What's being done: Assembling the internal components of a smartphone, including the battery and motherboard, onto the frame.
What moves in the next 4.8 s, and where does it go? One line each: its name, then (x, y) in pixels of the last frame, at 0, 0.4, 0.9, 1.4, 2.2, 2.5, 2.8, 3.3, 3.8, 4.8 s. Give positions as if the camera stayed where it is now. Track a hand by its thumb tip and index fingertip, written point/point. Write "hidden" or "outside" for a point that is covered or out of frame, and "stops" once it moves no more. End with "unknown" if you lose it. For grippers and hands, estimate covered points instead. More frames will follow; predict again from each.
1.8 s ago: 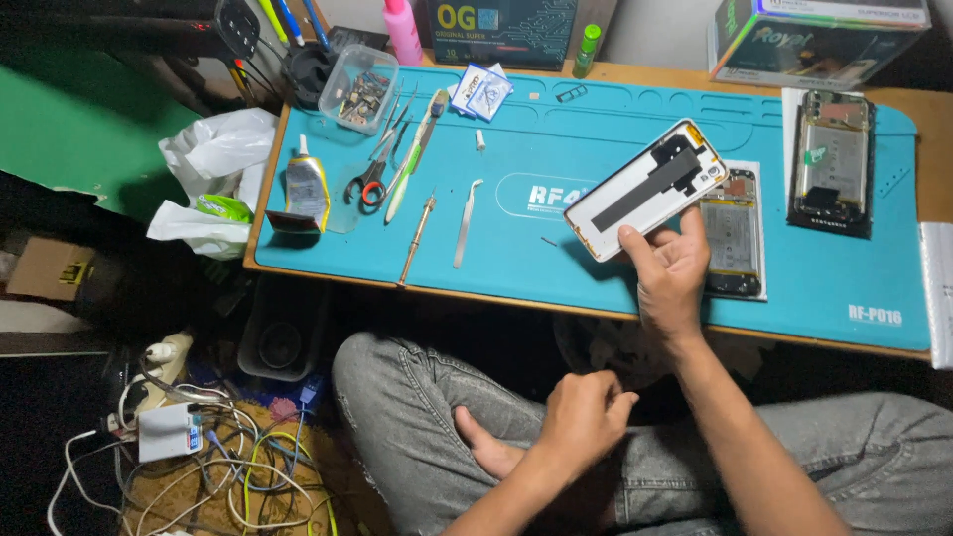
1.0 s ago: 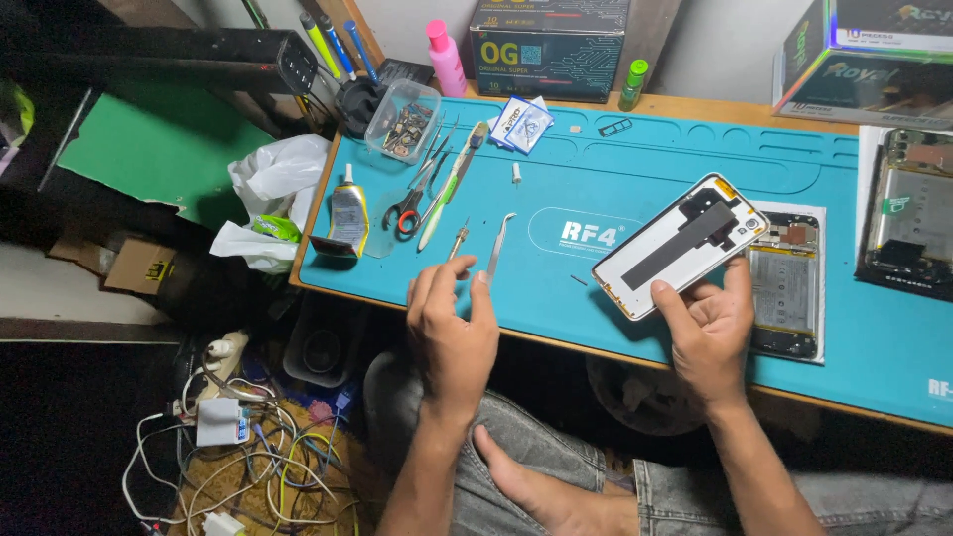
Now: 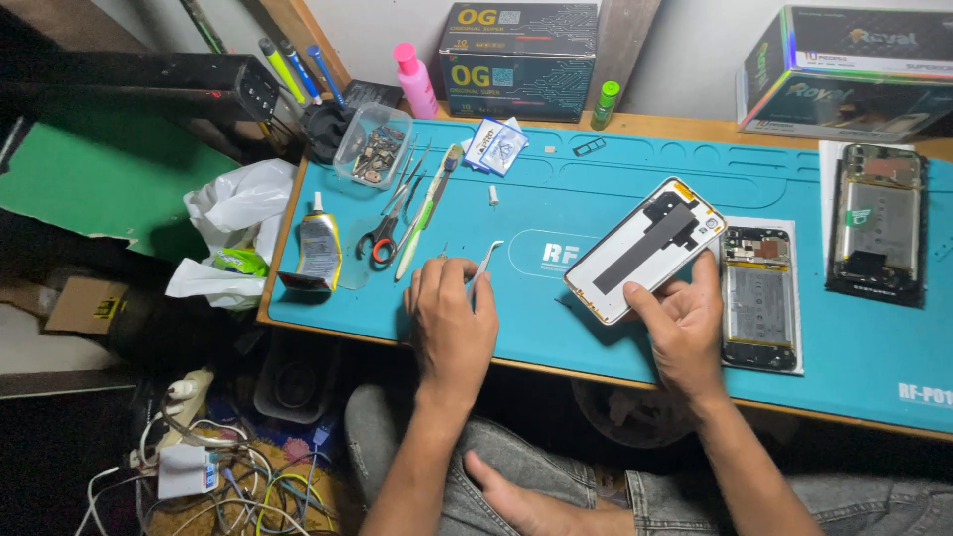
white phone back cover: (645, 250) (654, 247) (654, 244) (648, 241) (631, 236) (622, 238) (620, 240) (630, 233) (636, 238) (633, 241)
curved metal tweezers: (478, 275) (553, 297) (575, 313) (574, 312) (581, 311) (574, 322) (572, 313) (573, 311) (473, 279) (473, 279)
black adhesive film strip: (643, 250) (652, 247) (652, 244) (648, 241) (631, 236) (622, 238) (619, 240) (630, 231) (636, 237) (634, 242)
left hand: (483, 276)/(475, 270) (569, 298)/(576, 280) (593, 312)/(584, 316) (594, 312)/(582, 316) (589, 308)/(598, 279) (583, 307)/(601, 286) (590, 308)/(604, 290) (594, 311)/(602, 275) (569, 298)/(569, 267) (604, 286)/(616, 285)
right hand: (626, 284)/(671, 227) (636, 277)/(679, 219) (621, 284)/(677, 217) (601, 301)/(669, 216) (595, 301)/(675, 219) (596, 300)/(662, 217) (605, 299)/(661, 217) (609, 284)/(648, 226) (613, 285)/(660, 222) (619, 282)/(648, 230)

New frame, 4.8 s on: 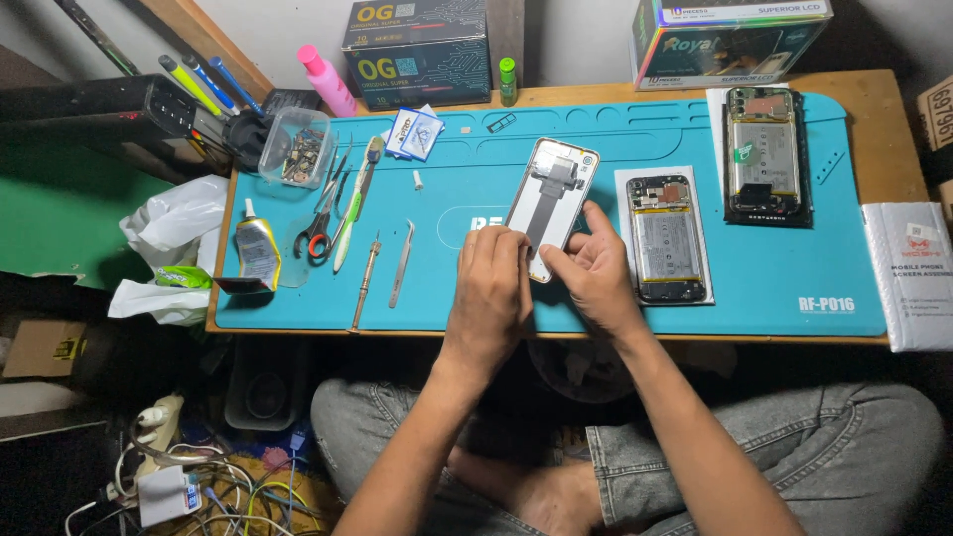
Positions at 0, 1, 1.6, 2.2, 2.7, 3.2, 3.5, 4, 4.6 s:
white phone back cover: (551, 207) (547, 214) (536, 224) (547, 224) (553, 238) (544, 242) (543, 242) (537, 247) (546, 255)
black adhesive film strip: (546, 207) (544, 210) (528, 211) (539, 220) (545, 232) (541, 233) (538, 234) (528, 231) (527, 243)
left hand: (519, 251)/(530, 248) (517, 236)/(522, 246) (495, 197)/(497, 201) (536, 239)/(524, 187) (540, 246)/(539, 215) (539, 249)/(539, 226) (533, 244)/(522, 245) (515, 228)/(510, 233) (543, 252)/(536, 234)
right hand: (544, 248)/(565, 195) (539, 244)/(562, 193) (535, 255)/(548, 201) (537, 253)/(565, 185) (548, 254)/(580, 171) (549, 244)/(579, 171) (544, 243)/(575, 168) (538, 248)/(567, 176) (554, 234)/(576, 188)

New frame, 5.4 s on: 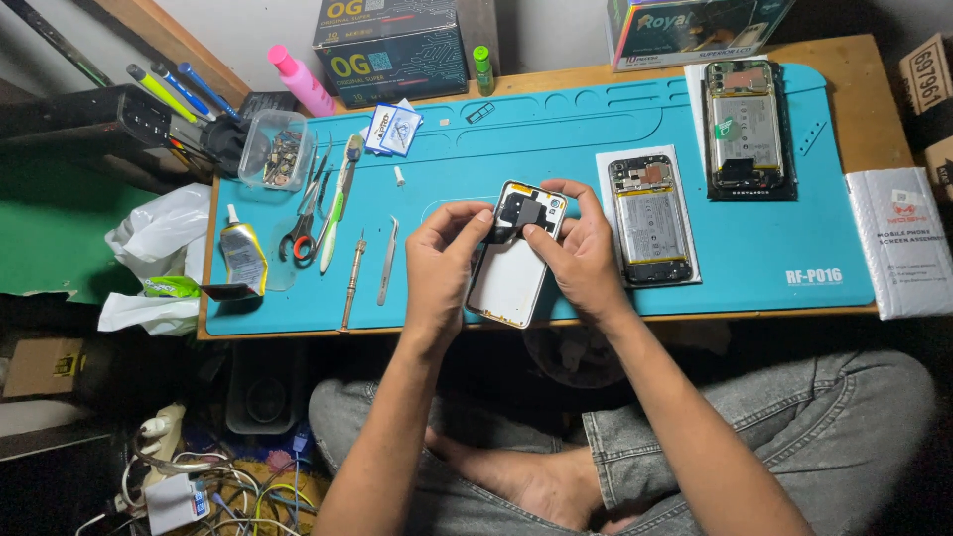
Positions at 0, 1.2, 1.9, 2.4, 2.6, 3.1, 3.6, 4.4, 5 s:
white phone back cover: (517, 255) (517, 254) (517, 255) (519, 255) (519, 251) (526, 222) (563, 210) (528, 236) (528, 236)
black adhesive film strip: (499, 232) (494, 225) (499, 217) (478, 202) (466, 222) (513, 253) (405, 270) (498, 257) (578, 274)
left hand: (491, 217)/(492, 210) (495, 218)/(494, 221) (482, 211)/(491, 209) (456, 213)/(480, 203) (463, 218)/(465, 205) (512, 257)/(501, 250) (399, 277)/(389, 268) (491, 270)/(485, 258) (553, 327)/(557, 303)
right hand: (528, 230)/(546, 183) (519, 232)/(530, 180) (516, 234)/(527, 182) (521, 233)/(531, 181) (527, 225)/(533, 178) (518, 239)/(522, 234) (568, 208)/(621, 111) (544, 231)/(525, 252) (595, 240)/(605, 244)

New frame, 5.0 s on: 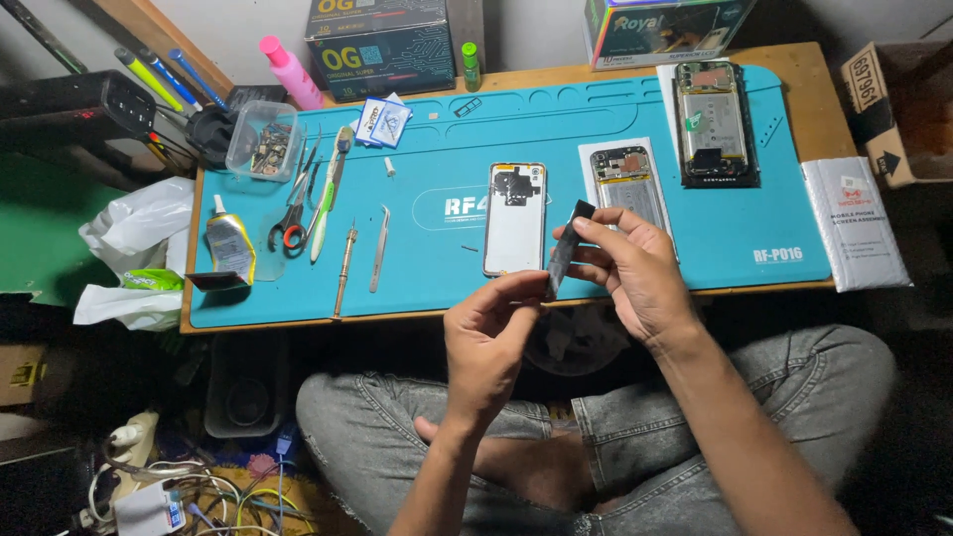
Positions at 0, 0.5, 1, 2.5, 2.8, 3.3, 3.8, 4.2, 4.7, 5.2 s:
black adhesive film strip: (564, 250) (555, 263) (559, 258) (547, 267) stops
left hand: (543, 300)/(547, 276) (520, 290)/(541, 276) (551, 283)/(558, 279) (544, 261)/(542, 254) (543, 259)/(540, 255) (537, 256)/(537, 253) stops
right hand: (578, 219)/(588, 224) (568, 233)/(574, 235) (568, 230)/(566, 232) (540, 265)/(547, 242) (545, 265)/(550, 241) (541, 269)/(549, 245) (548, 262)/(553, 245) stops

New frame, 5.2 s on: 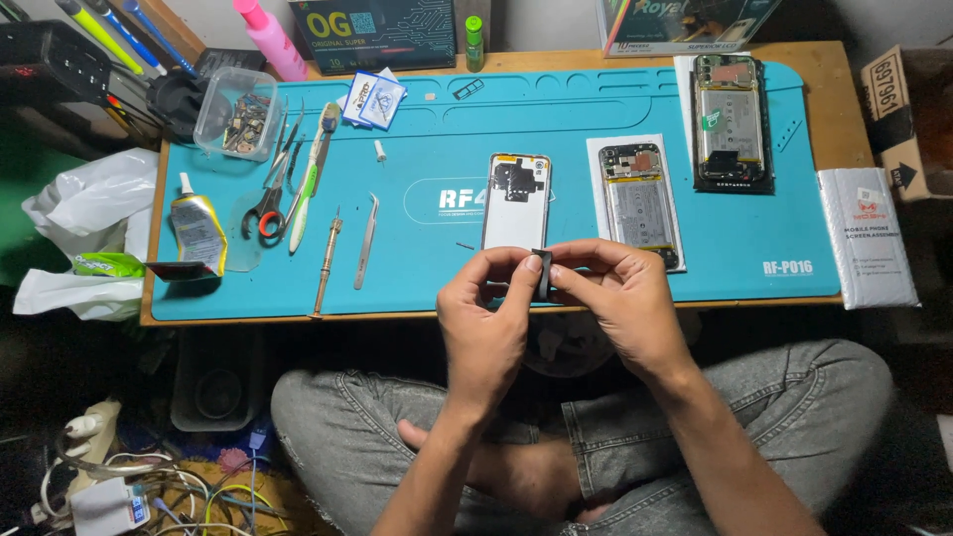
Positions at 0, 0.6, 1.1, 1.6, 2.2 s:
black adhesive film strip: (542, 274) (542, 276) (546, 278) (555, 268) (565, 266)
left hand: (537, 262)/(539, 261) (537, 264)/(539, 263) (542, 260)/(540, 260) (560, 280)/(553, 273) (560, 281)/(564, 284)
right hand: (551, 272)/(554, 253) (551, 273)/(554, 256) (560, 271)/(558, 258) (567, 251)/(564, 249) (580, 256)/(572, 249)

